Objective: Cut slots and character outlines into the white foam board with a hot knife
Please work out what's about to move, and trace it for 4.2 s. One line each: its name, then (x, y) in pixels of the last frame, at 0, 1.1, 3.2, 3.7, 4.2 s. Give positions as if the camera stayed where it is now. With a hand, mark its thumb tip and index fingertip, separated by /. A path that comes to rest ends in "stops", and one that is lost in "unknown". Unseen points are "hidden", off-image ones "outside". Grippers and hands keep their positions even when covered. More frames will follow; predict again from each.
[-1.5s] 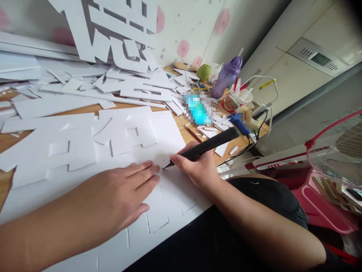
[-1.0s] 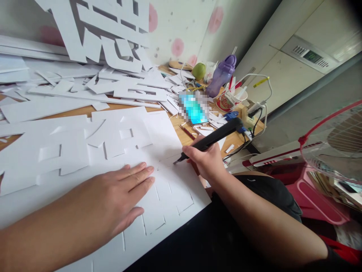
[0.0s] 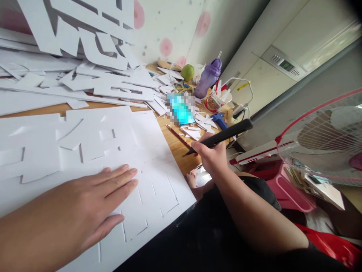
black hot knife: (219, 138) (195, 164) (242, 175) (217, 190) (181, 211)
large scored white foam board: (85, 185) (80, 200) (169, 199) (128, 183) (87, 167)
flat white foam character cutout: (51, 144) (51, 144) (107, 77) (115, 81) (74, 79)
left hand: (120, 202)/(140, 185) (122, 213)/(141, 194) (87, 91)/(83, 75) (84, 80)/(75, 63) (17, 113)/(6, 102)
right hand: (190, 143)/(198, 149) (184, 182)/(183, 176) (232, 196)/(215, 180) unknown

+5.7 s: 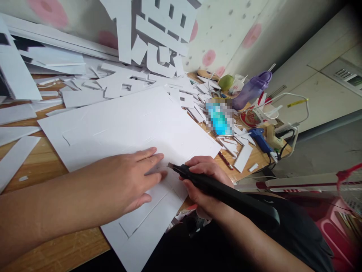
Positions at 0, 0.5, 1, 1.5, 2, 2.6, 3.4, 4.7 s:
black hot knife: (218, 189) (215, 203) (224, 213) (250, 233) (263, 238) (218, 185) (203, 148) (216, 153)
left hand: (154, 194)/(162, 178) (143, 206)/(162, 175) (142, 203)/(163, 170) (142, 198)/(166, 169) (143, 191)/(164, 169) (137, 216)/(168, 182) (134, 223)/(169, 183) (130, 221)/(163, 184)
right hand: (185, 181)/(191, 177) (182, 189)/(184, 182) (187, 194)/(191, 187) (206, 210)/(210, 204) (219, 213)/(227, 210) (183, 179)/(189, 172) (178, 169)/(175, 156) (189, 173)/(179, 161)

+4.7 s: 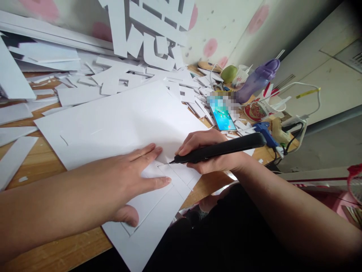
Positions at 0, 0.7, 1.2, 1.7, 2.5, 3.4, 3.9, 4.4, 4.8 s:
black hot knife: (218, 150) (216, 163) (218, 178) (208, 196) (246, 246) (299, 254) (280, 194) (261, 184) (218, 168)
large scored white foam board: (129, 151) (129, 151) (129, 151) (129, 151) (129, 151) (129, 151) (132, 149) (108, 156) (105, 165)
left hand: (132, 219)/(164, 181) (131, 219)/(166, 179) (131, 204)/(159, 178) (132, 201)/(158, 182) (132, 199)/(156, 176) (136, 202)/(154, 179) (154, 271)/(179, 219) (143, 264)/(154, 221) (144, 259)/(161, 225)
right hand: (190, 170)/(179, 158) (183, 175)/(176, 171) (179, 174)/(180, 165) (171, 185)/(171, 176) (194, 216)/(194, 209) (229, 213)/(236, 208) (243, 192)/(239, 175) (232, 187)/(231, 184) (182, 173)/(191, 176)

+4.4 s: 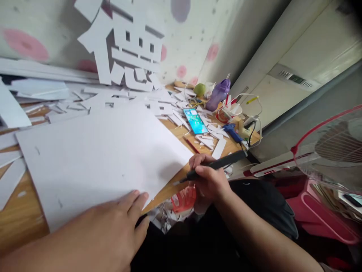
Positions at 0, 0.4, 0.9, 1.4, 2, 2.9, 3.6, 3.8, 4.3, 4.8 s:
black hot knife: (212, 166) (187, 162) (184, 164) (183, 163) (187, 159) (192, 159) (200, 169) (193, 158) (161, 162) (158, 165)
left hand: (136, 262)/(145, 223) (137, 253)/(151, 223) (150, 249)/(158, 220) (146, 251)/(152, 228) (146, 257)/(149, 234) (141, 259)/(146, 241) (125, 218)/(141, 182) (121, 218)/(136, 173) (129, 220)/(138, 171) (129, 221)/(136, 169)
right hand: (193, 171)/(197, 171) (162, 170)/(169, 172) (158, 175)/(166, 176) (155, 177)/(166, 177) (162, 170)/(172, 171) (169, 167)/(176, 169) (167, 168)/(174, 164) (167, 155)/(169, 150) (135, 162)/(137, 150) (135, 164)/(134, 151)

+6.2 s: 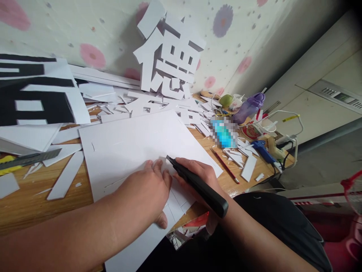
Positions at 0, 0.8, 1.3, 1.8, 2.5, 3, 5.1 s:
black hot knife: (196, 183) (204, 195) (211, 204) (220, 215) (234, 233) (246, 247) (193, 175)
right hand: (176, 178)/(170, 164) (183, 185)/(178, 171) (188, 193)/(184, 177) (194, 202)/(190, 185) (204, 215)/(199, 196) (213, 226)/(206, 204) (174, 171)/(171, 160)

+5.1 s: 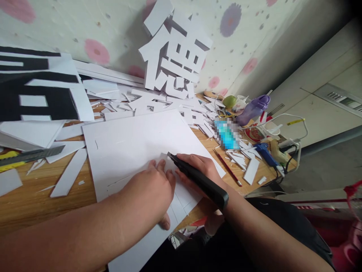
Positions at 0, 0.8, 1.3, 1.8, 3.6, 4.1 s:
black hot knife: (197, 177) (213, 199) (226, 220) (250, 248) (199, 171) (197, 172)
right hand: (177, 172)/(174, 160) (192, 191)/(186, 178) (202, 208)/(195, 191) (218, 232)/(211, 209) (177, 166)/(174, 156) (175, 167)/(173, 159)

